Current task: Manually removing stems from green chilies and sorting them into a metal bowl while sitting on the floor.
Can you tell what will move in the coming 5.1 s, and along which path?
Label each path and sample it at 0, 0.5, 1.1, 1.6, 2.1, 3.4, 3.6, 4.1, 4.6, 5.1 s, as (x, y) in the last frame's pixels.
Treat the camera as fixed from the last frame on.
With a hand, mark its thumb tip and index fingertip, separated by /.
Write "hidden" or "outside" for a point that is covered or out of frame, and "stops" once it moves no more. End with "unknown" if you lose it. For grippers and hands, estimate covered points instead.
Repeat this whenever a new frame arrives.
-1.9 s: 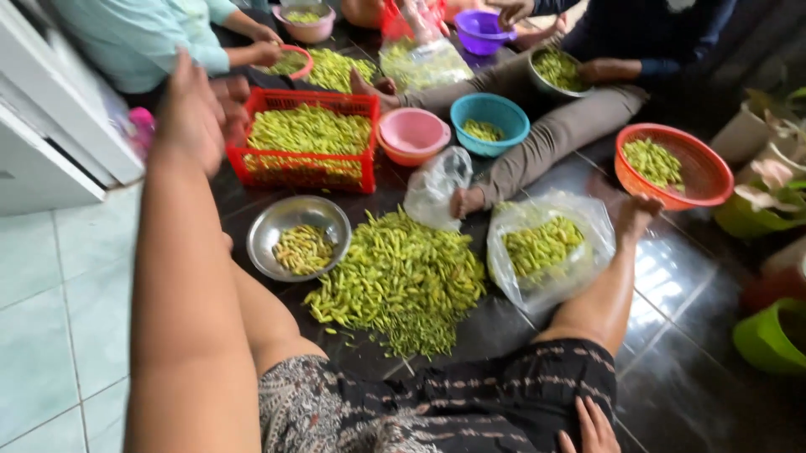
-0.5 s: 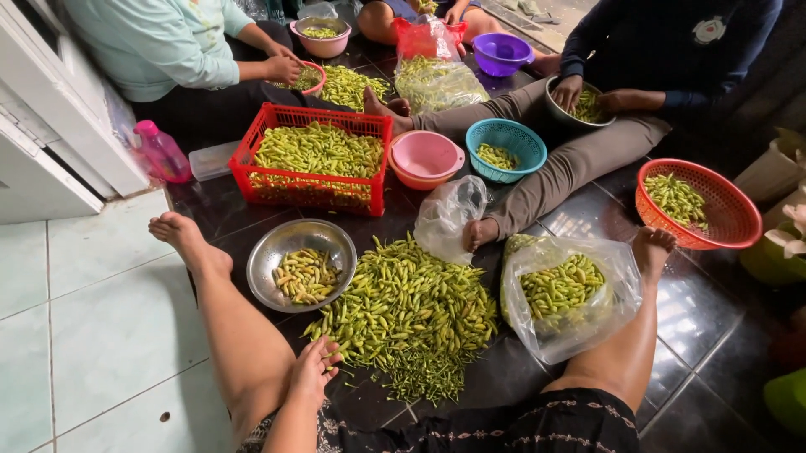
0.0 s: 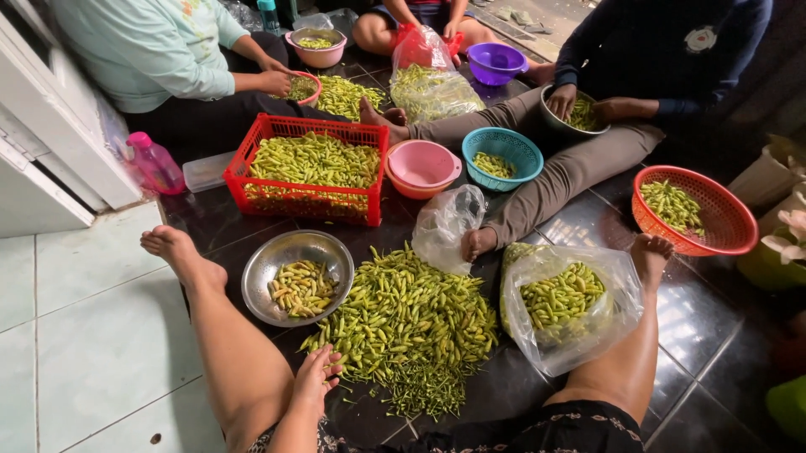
green chili: hidden hidden hidden hidden hidden (436, 324) (398, 356) (400, 368) (401, 372) (402, 376)
left hand: (326, 349)/(332, 346) (350, 355)/(352, 351) (361, 345)/(367, 342) (365, 338)/(370, 335) (358, 344)/(359, 338) (368, 338)/(368, 335) (395, 354)/(396, 347) (399, 368)/(396, 365) (402, 376)/(400, 371) (405, 382)/(405, 376)
right hand: (652, 234)/(647, 245) (653, 235)/(648, 244) (646, 233)/(646, 242) outside (485, 230)/(495, 187) (421, 316)/(423, 312) (403, 360)/(402, 352) (403, 370)/(405, 367) (407, 371)/(409, 372) (411, 371)/(414, 376)

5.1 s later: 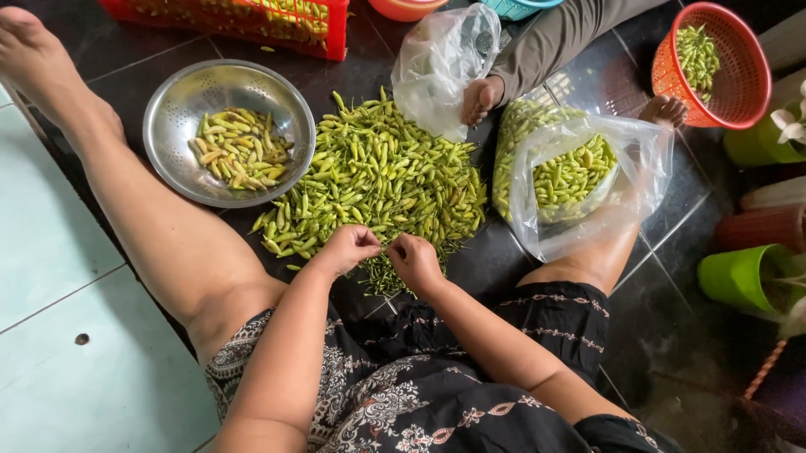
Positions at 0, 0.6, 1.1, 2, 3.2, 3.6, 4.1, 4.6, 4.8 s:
left hand: (382, 252)/(381, 246) (365, 232)/(374, 229) (370, 230)/(373, 233) (370, 222)/(367, 232) (372, 218)/(365, 230) (375, 223)/(368, 234) (367, 221)/(365, 226) stops
right hand: (393, 245)/(396, 249) (410, 167)/(409, 161) (414, 157)/(414, 152) (393, 161)/(405, 150) (380, 225)/(381, 222) (383, 222)/(391, 231) (406, 237)/(407, 232) (387, 174)/(387, 176) (387, 173)/(387, 174)

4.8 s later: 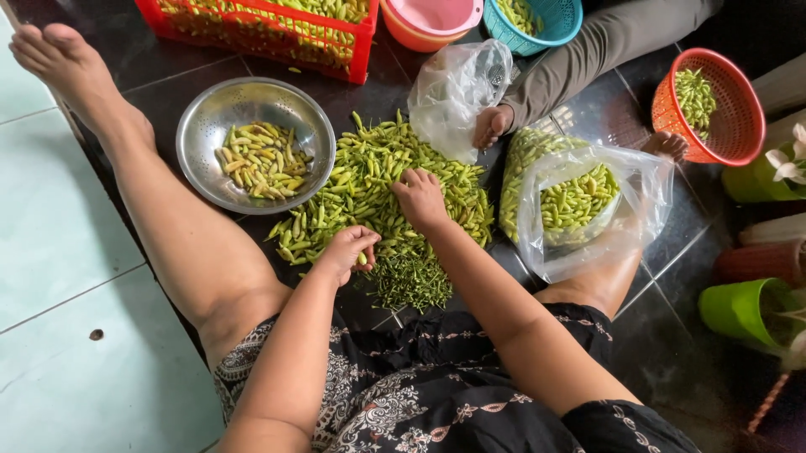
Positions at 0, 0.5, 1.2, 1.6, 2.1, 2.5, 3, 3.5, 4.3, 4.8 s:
handful of green chilies: (361, 257) (361, 259) (363, 268) (362, 263) (362, 262) (363, 258) (363, 273) (362, 262) stops
green chili: hidden (388, 231) (384, 244) (376, 249) hidden hidden hidden hidden hidden hidden
left hand: (378, 236)/(376, 238) (383, 240)/(379, 237) (387, 256)/(381, 258) (378, 247)/(378, 249) (381, 242)/(378, 249) (377, 234)/(380, 241) (387, 259)/(383, 260) (375, 245)/(378, 247) (388, 258)/(384, 256) (387, 262)/(380, 259)
right hand: (396, 189)/(395, 190) (388, 225)/(392, 227) (389, 244)/(395, 251) (409, 255)/(407, 248) (395, 186)/(397, 187) (393, 230)/(397, 232) (387, 247)/(391, 253) (405, 231)/(406, 229) (386, 253)/(391, 255) (393, 251)/(395, 255)

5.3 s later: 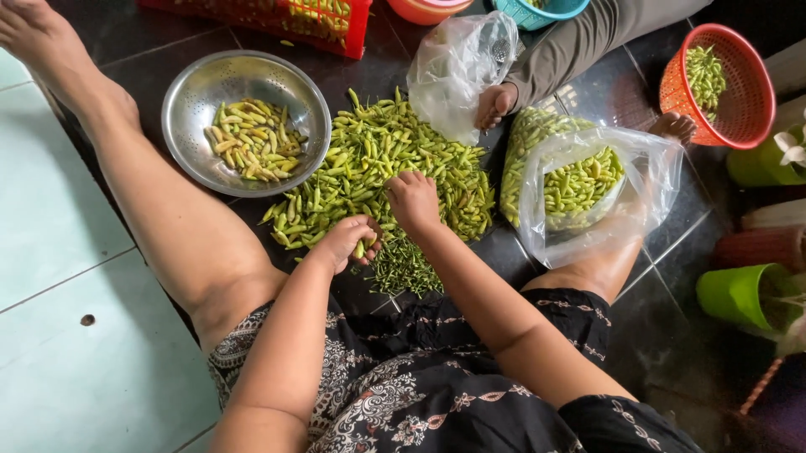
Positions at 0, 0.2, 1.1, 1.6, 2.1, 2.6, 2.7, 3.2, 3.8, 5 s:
green chili: hidden hidden hidden hidden (394, 166) (380, 223) (380, 225) hidden hidden hidden
left hand: (375, 233)/(378, 232) (376, 231)/(378, 230) (378, 225)/(372, 228) (370, 223)/(375, 219) (376, 221)/(376, 219) (384, 228)/(377, 231) (385, 229)/(378, 232) (385, 229)/(379, 235) (372, 212)/(379, 223) (378, 227)/(375, 232)
right hand: (389, 194)/(391, 189) (384, 182)/(386, 180) (386, 221)/(389, 222) (396, 171)/(396, 168) (397, 170)/(398, 160) (382, 216)/(393, 221) (383, 216)/(394, 223) (403, 222)/(409, 223) (410, 169)/(411, 166) (402, 226)/(406, 229)

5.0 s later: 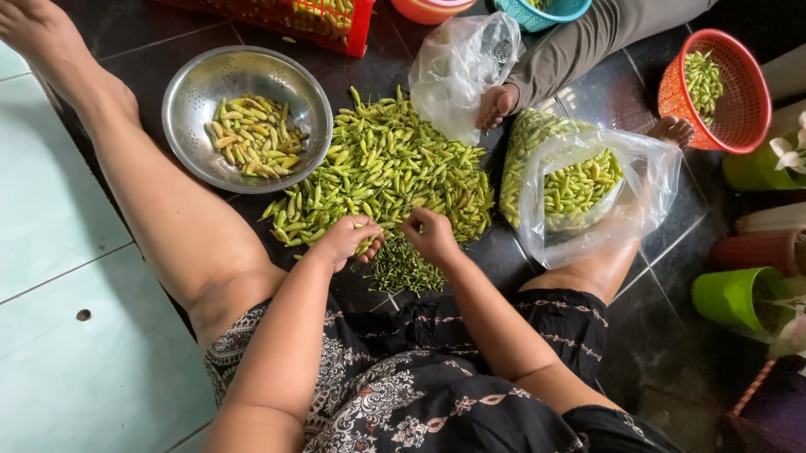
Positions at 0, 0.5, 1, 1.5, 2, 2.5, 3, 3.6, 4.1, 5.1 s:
handful of green chilies: (363, 244) (362, 236) (364, 239) (363, 239) (361, 236) (361, 239) (360, 233) (356, 230) (343, 232) hidden
left hand: (381, 227)/(378, 231) (378, 223)/(376, 222) (381, 224)/(378, 220) (384, 227)/(379, 227) (377, 221)/(375, 225) (372, 224)/(375, 222) (373, 213)/(368, 208) (373, 214)/(369, 216) (353, 210)/(351, 213) (586, 130)/(558, 146)
right hand: (404, 226)/(409, 229) (393, 182)/(396, 175) (389, 205)/(392, 200) (382, 219)/(391, 224) (403, 232)/(406, 229) (378, 159)/(374, 148) (382, 207)/(383, 203) (383, 212)/(389, 219) (417, 222)/(422, 226) (468, 279)/(466, 274)

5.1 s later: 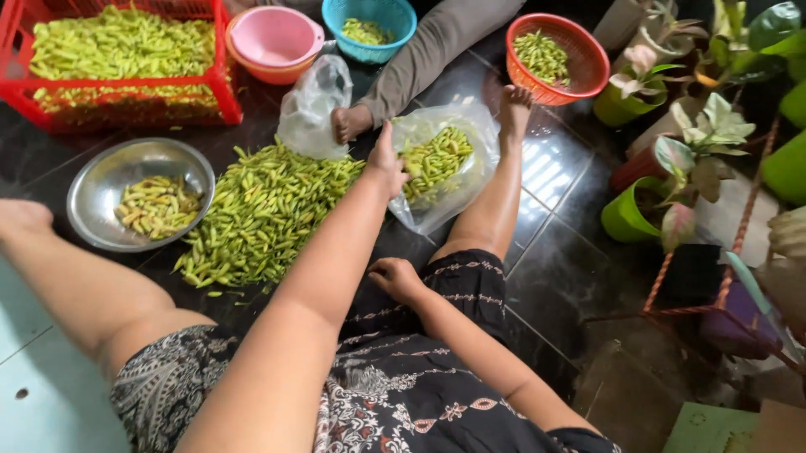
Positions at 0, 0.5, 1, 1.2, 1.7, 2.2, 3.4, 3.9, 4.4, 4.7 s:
left hand: (391, 113)/(399, 135) (306, 266)/(300, 283) (243, 343)/(233, 339) (226, 330)/(222, 320) (188, 295)/(189, 294) (107, 283)/outside (84, 294)/(52, 270) (219, 279)/(180, 264) (214, 339)/(169, 319) (277, 304)/(219, 301)
right hand: (370, 275)/(369, 272) (363, 272)/(361, 267) (350, 290)/(357, 286) (350, 306)/(360, 299) (335, 313)/(333, 297) (337, 322)/(324, 305) (330, 330)/(313, 299) (330, 315)/(325, 306) (350, 274)/(362, 269) (361, 282)/(366, 264)

